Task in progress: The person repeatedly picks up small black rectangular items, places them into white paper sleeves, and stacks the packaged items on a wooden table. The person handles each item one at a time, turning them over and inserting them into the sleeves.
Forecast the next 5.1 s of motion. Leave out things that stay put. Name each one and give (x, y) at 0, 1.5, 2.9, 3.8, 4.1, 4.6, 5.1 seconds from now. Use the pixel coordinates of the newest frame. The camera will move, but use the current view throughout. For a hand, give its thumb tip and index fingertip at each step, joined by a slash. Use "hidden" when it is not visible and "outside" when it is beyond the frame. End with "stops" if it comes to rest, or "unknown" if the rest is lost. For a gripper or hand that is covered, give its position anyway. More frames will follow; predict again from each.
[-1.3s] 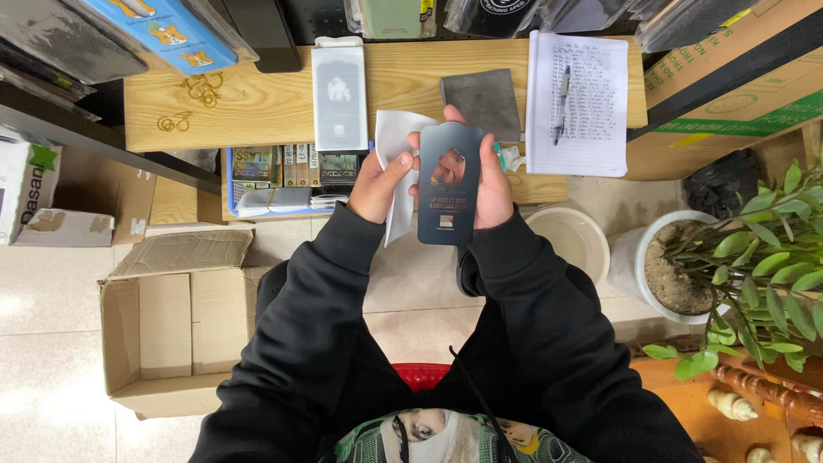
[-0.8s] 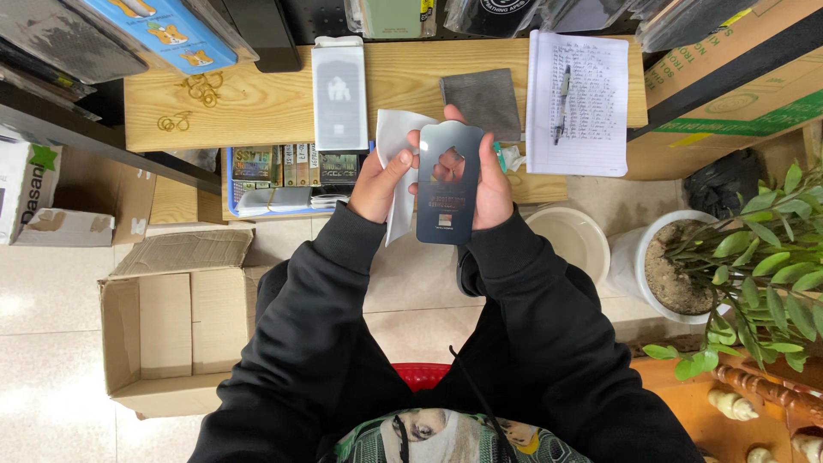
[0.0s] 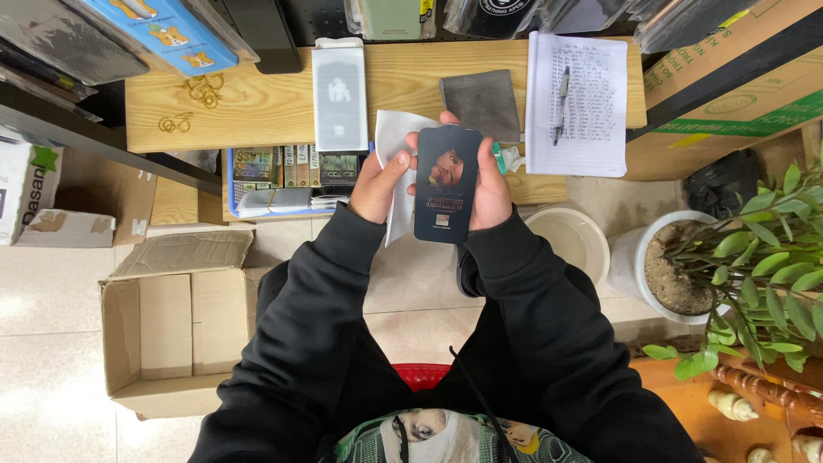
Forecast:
black glass screen protector: (446, 183) (445, 182) (431, 174) (420, 173) stops
white paper sleeve: (396, 170) (396, 170) (417, 161) (387, 185) stops
left hand: (414, 155)/(422, 148) (413, 151)/(419, 152) (441, 178)/(431, 129) (393, 159)/(441, 166) (392, 157)/(443, 171) (387, 151)/(445, 179) (393, 148)/(443, 167)
right hand: (488, 142)/(444, 120) (486, 140)/(446, 117) (450, 156)/(458, 117) (457, 166)/(459, 131) (455, 167)/(456, 130) (455, 161)/(456, 126) (452, 158)/(454, 122)

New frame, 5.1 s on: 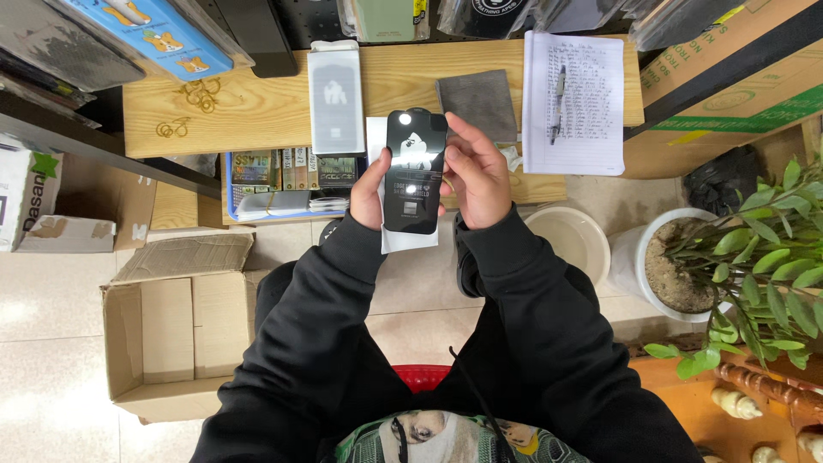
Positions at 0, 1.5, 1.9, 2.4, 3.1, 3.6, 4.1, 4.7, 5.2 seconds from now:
black glass screen protector: (414, 172) (506, 133) (480, 133) (432, 133) hidden hidden hidden hidden hidden
white paper sleeve: (383, 181) (418, 158) (431, 166) (421, 170) (390, 160) (383, 142) (442, 177) (434, 206) (378, 166)
left hand: (389, 150)/(439, 168) (419, 167)/(420, 163) (426, 175)/(435, 164) (427, 164)/(424, 173) (380, 137)/(377, 140) (353, 136)/(356, 136) (443, 173)/(425, 175) (434, 165)/(431, 181) (340, 123)/(354, 126)
right hand: (448, 159)/(449, 122) (571, 117)/(555, 97) (487, 131)/(516, 101) (426, 166)/(439, 130) (398, 201)/(413, 202) (387, 208)/(391, 225) (451, 139)/(445, 162) (460, 140)/(449, 168) (401, 187)/(404, 204)

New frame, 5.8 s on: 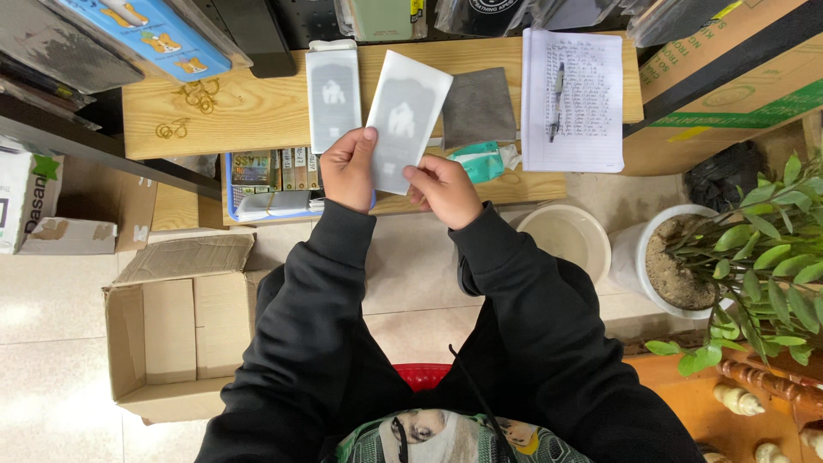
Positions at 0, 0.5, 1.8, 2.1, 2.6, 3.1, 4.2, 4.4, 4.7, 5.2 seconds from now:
white paper sleeve: (404, 122) (406, 119) (324, 101) (334, 94) (324, 94) (323, 95) (401, 102) (409, 105) stops
stack of white sleeved screen protectors: (333, 99) (333, 99) (333, 99) (335, 97) (326, 97) (325, 96) (389, 90) (395, 88) (386, 92) (387, 95)
left hand: (374, 136)/(384, 142) (378, 138)/(383, 140) (320, 117)/(307, 99) (365, 133)/(330, 111) (345, 141)/(312, 103) (355, 147)/(303, 99) (402, 130)/(385, 102) (410, 132)/(386, 89) (412, 135)/(378, 83) (407, 136)/(384, 92)
right hand: (408, 177)/(407, 185) (423, 165)/(420, 168) (407, 190)/(402, 179) (405, 194)/(400, 184) (405, 195)/(399, 185) (406, 199)/(402, 189) (427, 132)/(426, 116) stops

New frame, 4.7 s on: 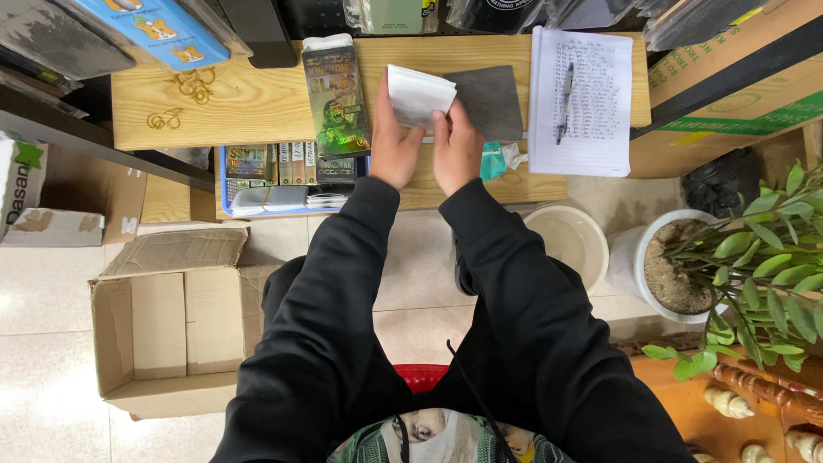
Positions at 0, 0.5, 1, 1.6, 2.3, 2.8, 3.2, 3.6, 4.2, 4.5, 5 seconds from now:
white paper sleeve: (419, 99) (418, 100) (421, 130) (457, 119) (456, 125) (465, 118) (458, 124) (458, 118) (456, 123) (460, 119) (437, 100)
stack of white sleeved screen protectors: (419, 96) (418, 98) (419, 130) (397, 132) (415, 127) (414, 125) (414, 127) (420, 121) (432, 124) (438, 119) (433, 97)
left hand: (419, 132)/(385, 76) (413, 133)/(391, 86) (411, 137)/(423, 124) (398, 148)/(404, 128) (409, 143)/(415, 125) (388, 132)/(401, 135) (403, 129)/(410, 136) (391, 122)/(411, 124) (445, 155)/(420, 119) (429, 151)/(411, 129) (408, 123)/(403, 101)
right hand: (439, 119)/(438, 112) (438, 123)/(433, 117) (442, 134)/(438, 136) (452, 129)/(458, 130) (449, 133)/(454, 134) (462, 125)/(464, 125) (455, 129)/(456, 127) (456, 126)/(457, 120) (453, 130)/(455, 121) (452, 129)/(456, 117) (440, 120)/(446, 113)

